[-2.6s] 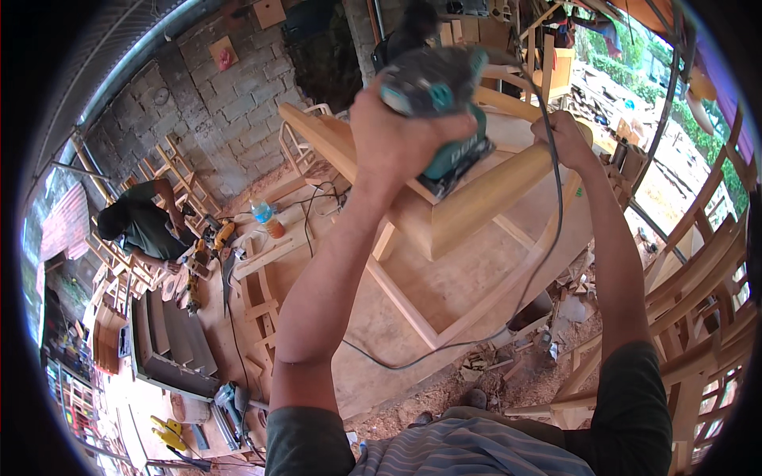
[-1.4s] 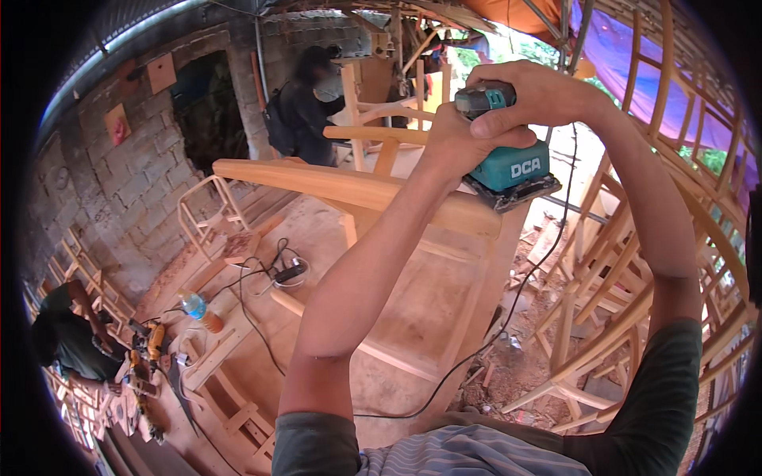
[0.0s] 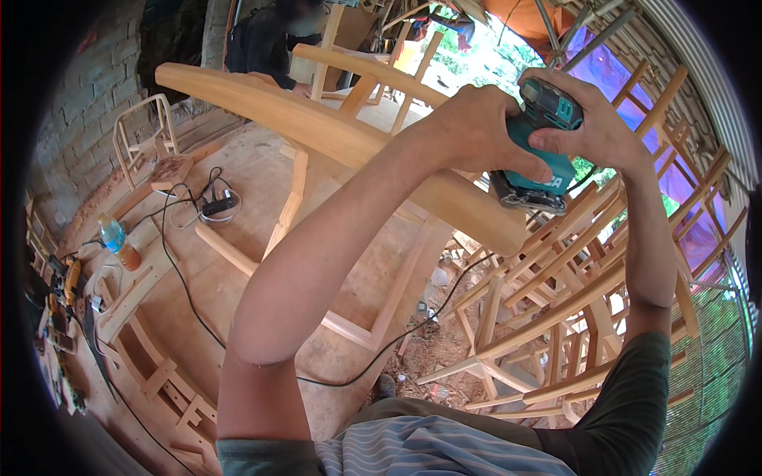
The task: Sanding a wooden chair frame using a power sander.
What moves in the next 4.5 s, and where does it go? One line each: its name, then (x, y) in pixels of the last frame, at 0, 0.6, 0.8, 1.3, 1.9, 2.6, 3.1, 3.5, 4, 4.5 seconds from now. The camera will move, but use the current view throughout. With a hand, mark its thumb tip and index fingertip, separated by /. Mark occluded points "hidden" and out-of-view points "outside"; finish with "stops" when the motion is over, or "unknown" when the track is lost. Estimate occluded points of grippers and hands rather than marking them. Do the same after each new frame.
teal corded power sander: (538, 149) (546, 159) (531, 155) (526, 162) (522, 153) (530, 167) (542, 171) (535, 152) (561, 165) (542, 145)
left hand: (541, 183)/(510, 144) (540, 187)/(520, 152) (520, 179)/(512, 150) (517, 180)/(509, 154) (501, 176)/(505, 141) (507, 183)/(512, 148) (519, 182)/(510, 155) (521, 183)/(516, 149) (547, 190)/(528, 156) (528, 171)/(516, 135)
right hand: (535, 149)/(527, 86) (536, 147)/(530, 83) (523, 139)/(519, 79) (527, 142)/(511, 82) (523, 135)/(517, 88) (528, 141)/(517, 88) (554, 148)/(543, 108) (531, 139)/(528, 79) (552, 150)/(542, 86) (532, 130)/(532, 79)

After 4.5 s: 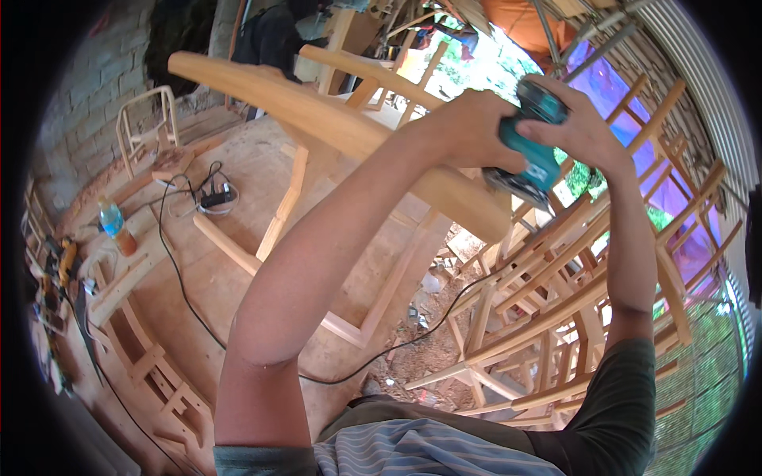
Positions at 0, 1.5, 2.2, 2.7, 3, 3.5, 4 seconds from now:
teal corded power sander: (530, 145) (484, 139) (504, 141) (517, 148) (521, 153) (511, 158) (477, 134)
left hand: (516, 168)/(506, 137) (344, 109)/(336, 119) (364, 108)/(345, 119) (365, 113)/(347, 123) (356, 111)/(342, 121) (346, 115)/(336, 123) (341, 113)/(331, 121)
right hand: (521, 130)/(523, 85) (463, 124)/(470, 94) (500, 137)/(508, 85) (513, 137)/(539, 95) (515, 140)/(534, 96) (504, 153)/(495, 100) (465, 127)/(448, 86)

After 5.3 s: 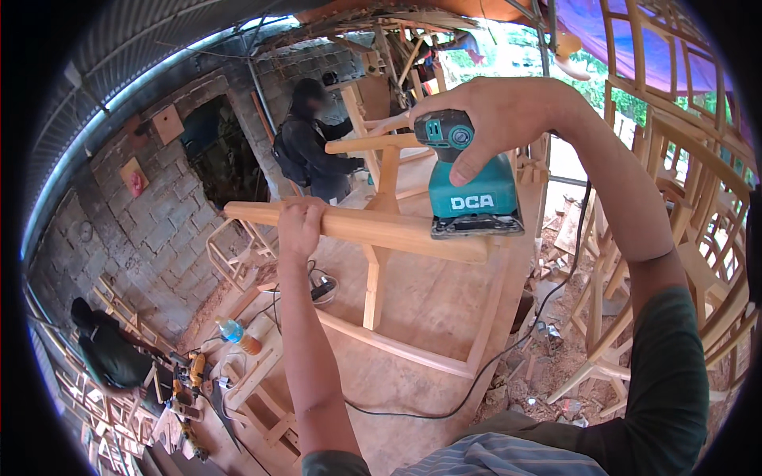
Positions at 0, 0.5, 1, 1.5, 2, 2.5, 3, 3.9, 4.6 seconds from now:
teal corded power sander: (470, 182) (367, 182) (414, 183) (380, 181) (310, 191) (384, 184) (283, 196) (351, 179) (301, 171)
left hand: (319, 205)/(326, 212) (310, 173)/(310, 143) (427, 204)/(383, 113) (405, 178)/(354, 141) (319, 182)/(295, 151) (403, 181)/(361, 141) (285, 190)/(273, 167) (365, 174)/(346, 139) (305, 165)/(303, 153)
right hand: (460, 179)/(415, 114) (349, 186)/(340, 138) (394, 186)/(406, 158) (370, 172)/(381, 142) (300, 185)/(323, 164) (362, 186)/(372, 140) (265, 198)/(282, 173) (332, 172)/(334, 140) (284, 172)/(284, 145)

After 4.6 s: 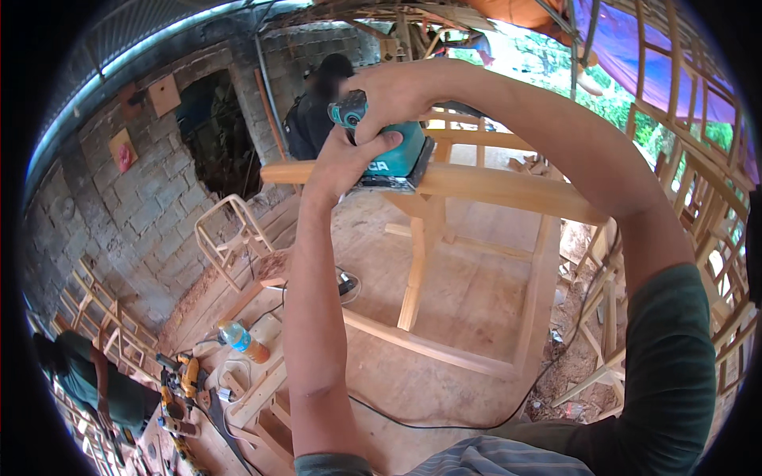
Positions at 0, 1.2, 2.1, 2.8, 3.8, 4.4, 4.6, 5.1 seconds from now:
teal corded power sander: (387, 145) (469, 188) (603, 212) (539, 196) (440, 162) (416, 159) (404, 148) (382, 144)
left hand: (402, 138)/(384, 123) (317, 175)/(318, 175) (324, 170)/(325, 178) (318, 176)/(317, 180) (297, 172)/(304, 176) stops
right hand: (373, 142)/(360, 109) (463, 178)/(435, 121) (608, 216)/(583, 145) (540, 201)/(509, 142) (436, 167)/(417, 118) (403, 162)/(386, 114) (391, 148)/(381, 102) (362, 143)/(356, 109)

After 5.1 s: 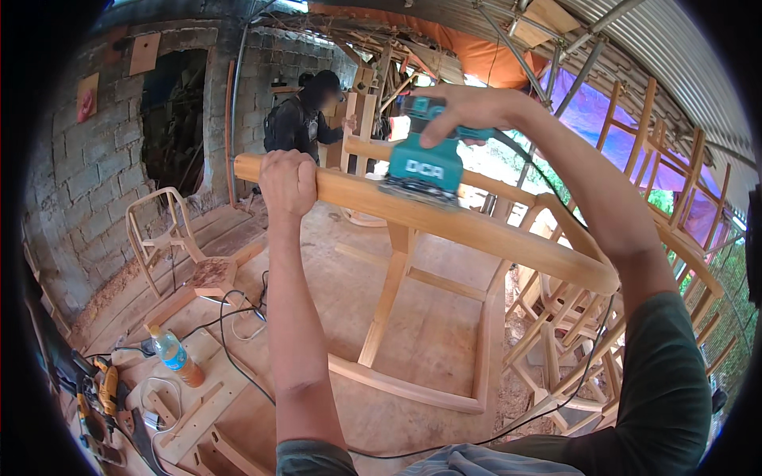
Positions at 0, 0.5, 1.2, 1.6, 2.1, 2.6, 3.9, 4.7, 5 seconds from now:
teal corded power sander: (426, 155) (375, 155) (626, 298) (598, 394) (536, 396) (517, 369) (489, 356) (489, 351) (494, 348)
left hand: (308, 160)/(309, 167) (300, 163)/(305, 167) (285, 163)/(283, 168) (409, 180)/(394, 180) (467, 182)/(472, 175) (472, 196)/(480, 184) (527, 222)/(493, 214) (530, 222)/(492, 218) (584, 249)/(540, 224)
right hand: (419, 146)/(400, 113) (371, 151)/(359, 111) (634, 318)/(627, 262) (601, 407)/(602, 370) (542, 408)/(540, 379) (523, 376)/(513, 353) (492, 362)/(486, 341) (494, 359)/(490, 337) (496, 351)/(495, 329)

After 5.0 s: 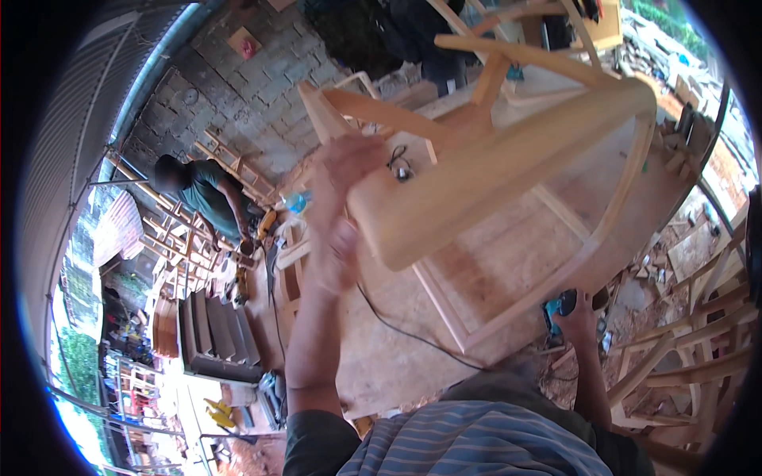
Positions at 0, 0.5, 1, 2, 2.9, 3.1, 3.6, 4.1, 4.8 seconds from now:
teal corded power sander: (560, 309) (561, 307) (567, 312) (355, 317) (309, 191) (287, 154) (310, 142) (347, 134) (362, 138)
left hand: (361, 226)/(379, 153) (391, 239)/(383, 159) (399, 221)/(384, 148) (382, 334)/(326, 310) (294, 189)/(224, 161) (290, 148)/(220, 142) (338, 131)/(245, 84) (372, 138)/(270, 56) (385, 136)/(296, 65)
right hand: (558, 315)/(578, 289) (559, 310)/(579, 287) (563, 317)/(585, 295) (348, 361)/(321, 301) (474, 125)/(492, 136) (471, 124)/(490, 139) (513, 111)/(517, 128) (559, 105)/(547, 113) (564, 129)/(554, 138)

